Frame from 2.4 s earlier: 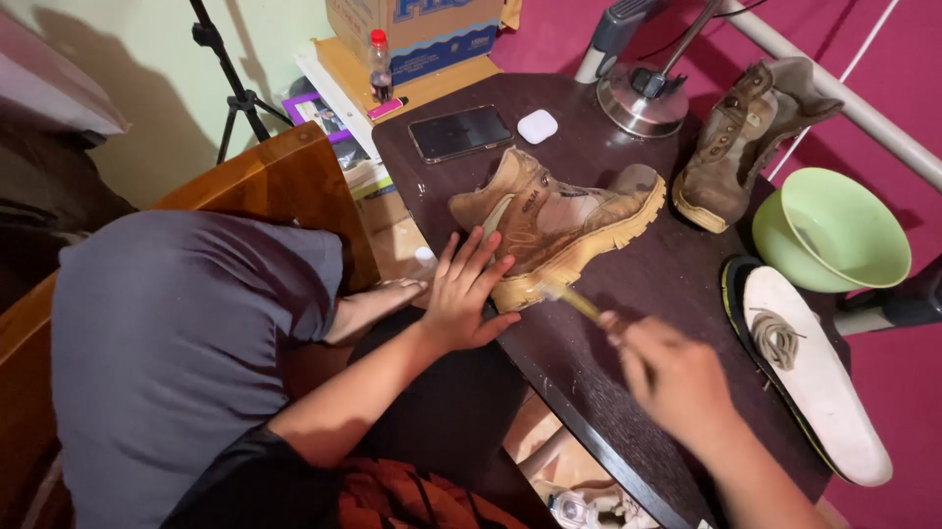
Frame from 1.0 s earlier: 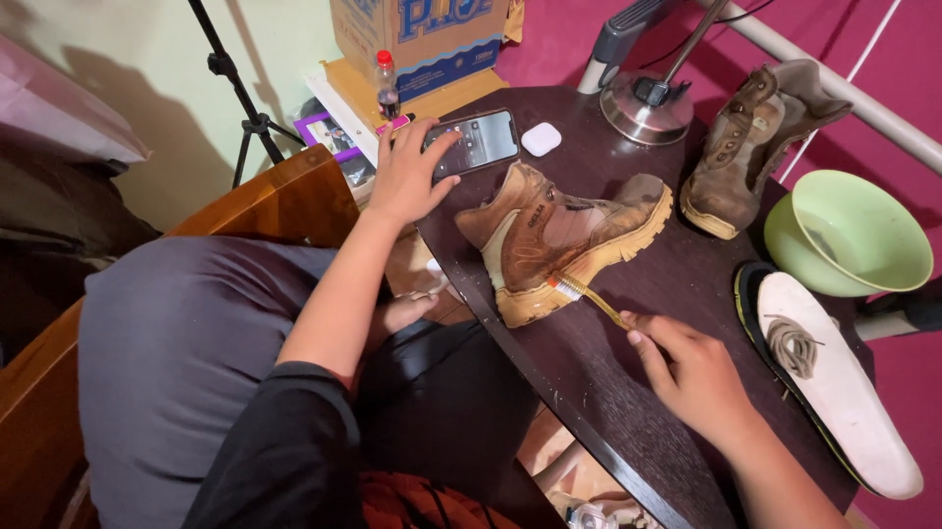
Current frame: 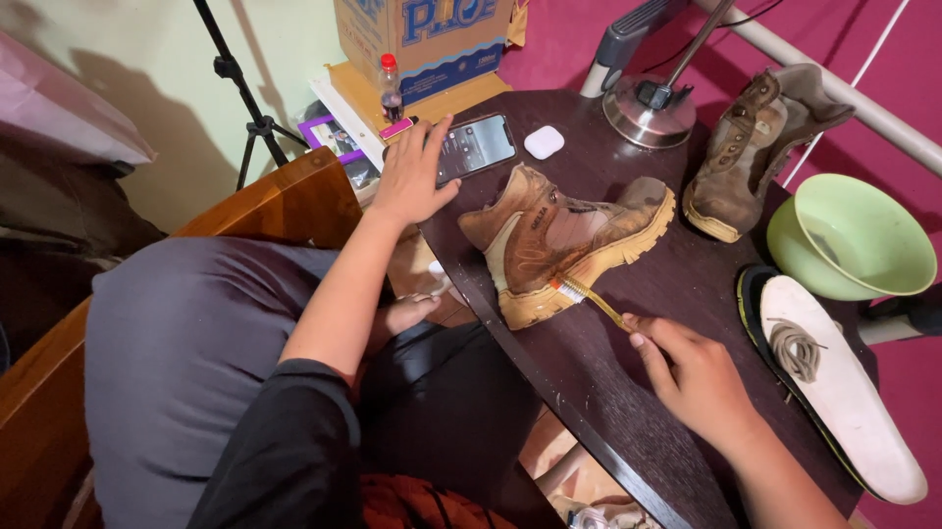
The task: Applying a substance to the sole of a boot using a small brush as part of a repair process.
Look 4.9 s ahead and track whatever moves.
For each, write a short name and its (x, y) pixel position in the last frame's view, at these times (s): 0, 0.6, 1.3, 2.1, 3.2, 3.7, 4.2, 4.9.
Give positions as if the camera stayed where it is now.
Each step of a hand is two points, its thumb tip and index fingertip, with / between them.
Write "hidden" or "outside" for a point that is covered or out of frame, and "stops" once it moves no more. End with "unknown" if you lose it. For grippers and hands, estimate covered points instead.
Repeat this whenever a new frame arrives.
yellow toothbrush: (602, 306) (624, 292) (633, 276) (679, 243) (686, 247) (647, 272) (610, 302) (650, 275)
left hand: (459, 180)/(449, 117) (450, 199)/(408, 149) (542, 329)/(530, 278) (528, 321)/(529, 284) (529, 321)/(528, 284) (533, 325)/(531, 282) (532, 327)/(530, 281) (499, 233)/(511, 206)
right hand: (636, 342)/(629, 331) (658, 338)/(656, 334) (681, 330)/(663, 321) (690, 280)/(689, 269) (706, 287)/(705, 288) (670, 303)/(660, 285) (640, 327)/(630, 332) (671, 302)/(663, 296)

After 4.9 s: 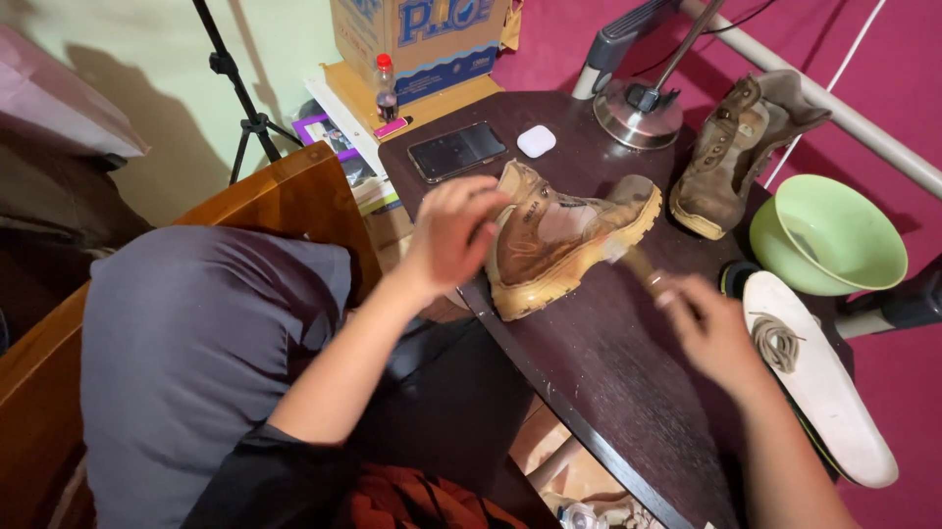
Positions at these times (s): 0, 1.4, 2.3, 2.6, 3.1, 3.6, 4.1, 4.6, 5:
brown hiking boot with tan sole: (564, 240) (583, 263) (592, 292) (604, 284) (608, 285) (574, 275) (578, 274) (611, 299) (617, 300)
yellow toothbrush: (642, 269) (709, 278) (758, 360) (713, 374) (678, 356) (686, 282) (696, 347) (665, 384) (729, 333)
left hand: (497, 226)/(509, 200) (568, 274)/(528, 252) (583, 383)/(583, 352) (627, 380)/(642, 362) (623, 347)/(655, 218) (591, 352)/(563, 266) (569, 318)/(559, 269) (604, 358)/(611, 285) (626, 350)/(618, 273)
right hand: (662, 295)/(654, 290) (737, 288)/(730, 280) (669, 330)/(701, 295) (654, 343)/(712, 284) (638, 336)/(701, 268) (703, 295)/(689, 278) (725, 341)/(726, 331) (702, 343)/(721, 361) (774, 292)/(771, 337)

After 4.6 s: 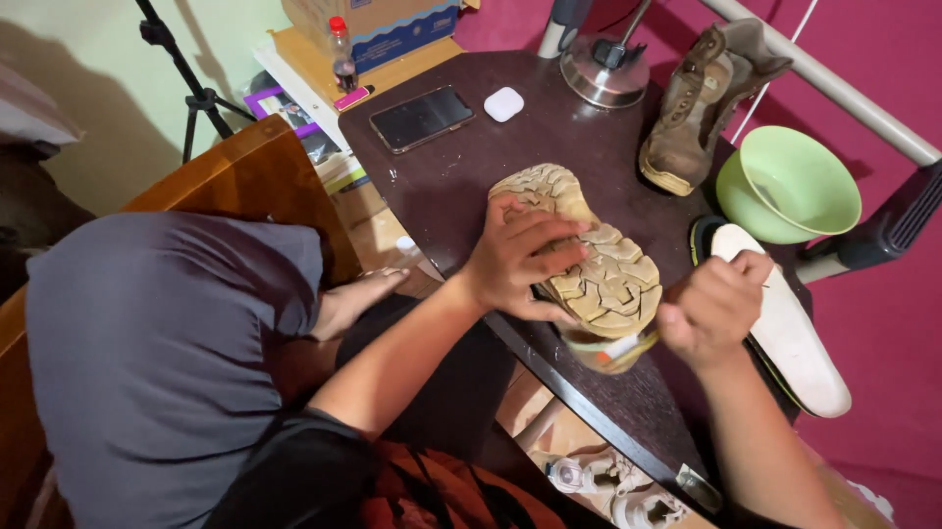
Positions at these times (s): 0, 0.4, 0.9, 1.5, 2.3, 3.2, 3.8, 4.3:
yellow toothbrush: (642, 345) (701, 291) (719, 275) (679, 317) (683, 313) (659, 332) (692, 298) (693, 298)
left hand: (581, 324)/(584, 251) (601, 315)/(591, 238) (616, 311)/(586, 238) (609, 314)/(580, 239) (592, 320)/(569, 243) stops
right hand: (675, 302)/(695, 319) (744, 247)/(741, 291) (773, 241)/(748, 280) (741, 278)/(740, 315) (730, 268)/(728, 302) (703, 279)/(706, 306) (740, 262)/(718, 293) (762, 262)/(744, 308)

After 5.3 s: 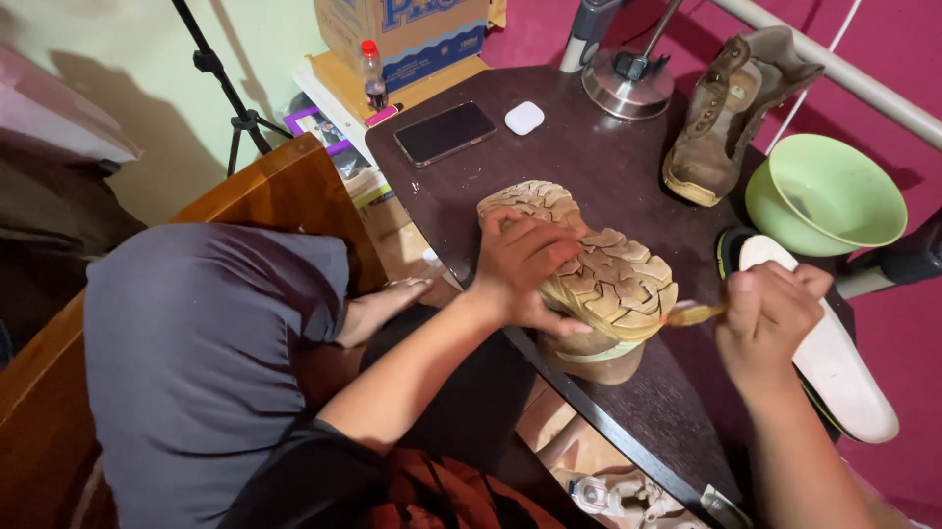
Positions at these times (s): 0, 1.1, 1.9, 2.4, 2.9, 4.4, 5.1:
brown hiking boot with tan sole: (589, 275) (590, 292) (553, 279) (564, 276) (566, 271) (548, 266) (548, 256)
yellow toothbrush: (698, 313) (683, 325) (626, 351) (650, 313) (625, 345) (634, 311) (651, 295)
left hand: (593, 330)/(575, 250) (557, 317)/(607, 247) (519, 287)/(573, 230) (550, 293)/(587, 233) (553, 295)/(585, 232) (536, 326)/(583, 262) (570, 321)/(566, 247)
right hand: (751, 271)/(742, 316) (720, 333)/(722, 322) (653, 354)/(633, 320) (701, 324)/(682, 315) (686, 358)/(649, 347) (679, 314)/(657, 305) (704, 299)/(679, 296)

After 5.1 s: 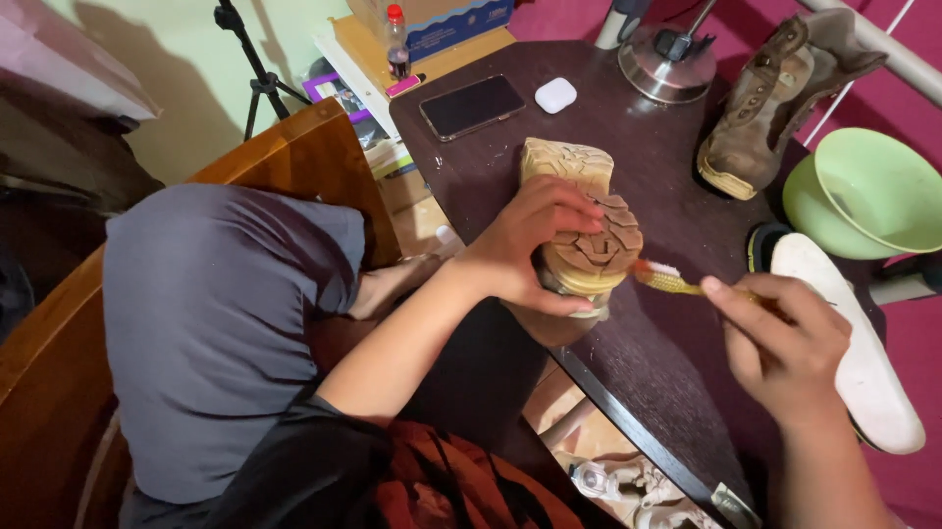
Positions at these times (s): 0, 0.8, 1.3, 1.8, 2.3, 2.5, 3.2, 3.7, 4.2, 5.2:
brown hiking boot with tan sole: (577, 238) (590, 235) (591, 234) (597, 230) (588, 229) (583, 227) stops
yellow toothbrush: (680, 285) (640, 315) (640, 314) (625, 314) (629, 314) (636, 307) (640, 305) (636, 306) (633, 302) (653, 305)
left hand: (594, 307)/(598, 230) (607, 309)/(611, 240) (606, 343)/(617, 240) (617, 331)/(620, 245) (612, 335)/(611, 245) (620, 325)/(604, 248) (606, 323)/(597, 247) (597, 328)/(591, 245) (610, 316)/(599, 255) (597, 343)/(595, 243)
right hand: (737, 293)/(711, 288) (710, 316)/(676, 307) (711, 328)/(668, 316) (675, 326)/(648, 313) (663, 326)/(664, 307) (670, 320)/(669, 297) (678, 310)/(682, 296) (670, 309)/(671, 294) (669, 307)/(673, 290) (691, 317)/(694, 300)

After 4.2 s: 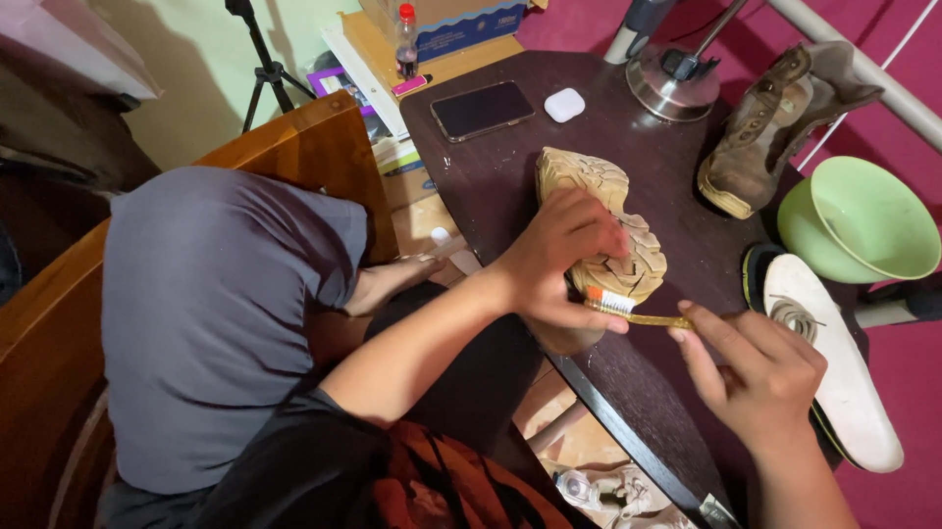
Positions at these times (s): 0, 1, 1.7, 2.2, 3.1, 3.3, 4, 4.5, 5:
yellow toothbrush: (645, 317) (665, 321) (644, 331) (643, 329) (667, 308) (658, 312) (648, 315) (642, 331) (625, 331)
left hand: (627, 330)/(619, 269) (611, 356)/(615, 257) (613, 314)/(612, 259) (617, 320)/(613, 259) (601, 318)/(602, 257) (600, 318)/(600, 255) (599, 320)/(597, 255) (608, 310)/(606, 257) (626, 324)/(617, 258)
right hand: (681, 324)/(686, 308) (703, 335)/(706, 319) (686, 347)/(690, 330) (685, 342)/(687, 326) (702, 309)/(696, 296) (690, 314)/(685, 298) (672, 316)/(667, 301) (685, 355)/(690, 335) (668, 354)/(671, 331)

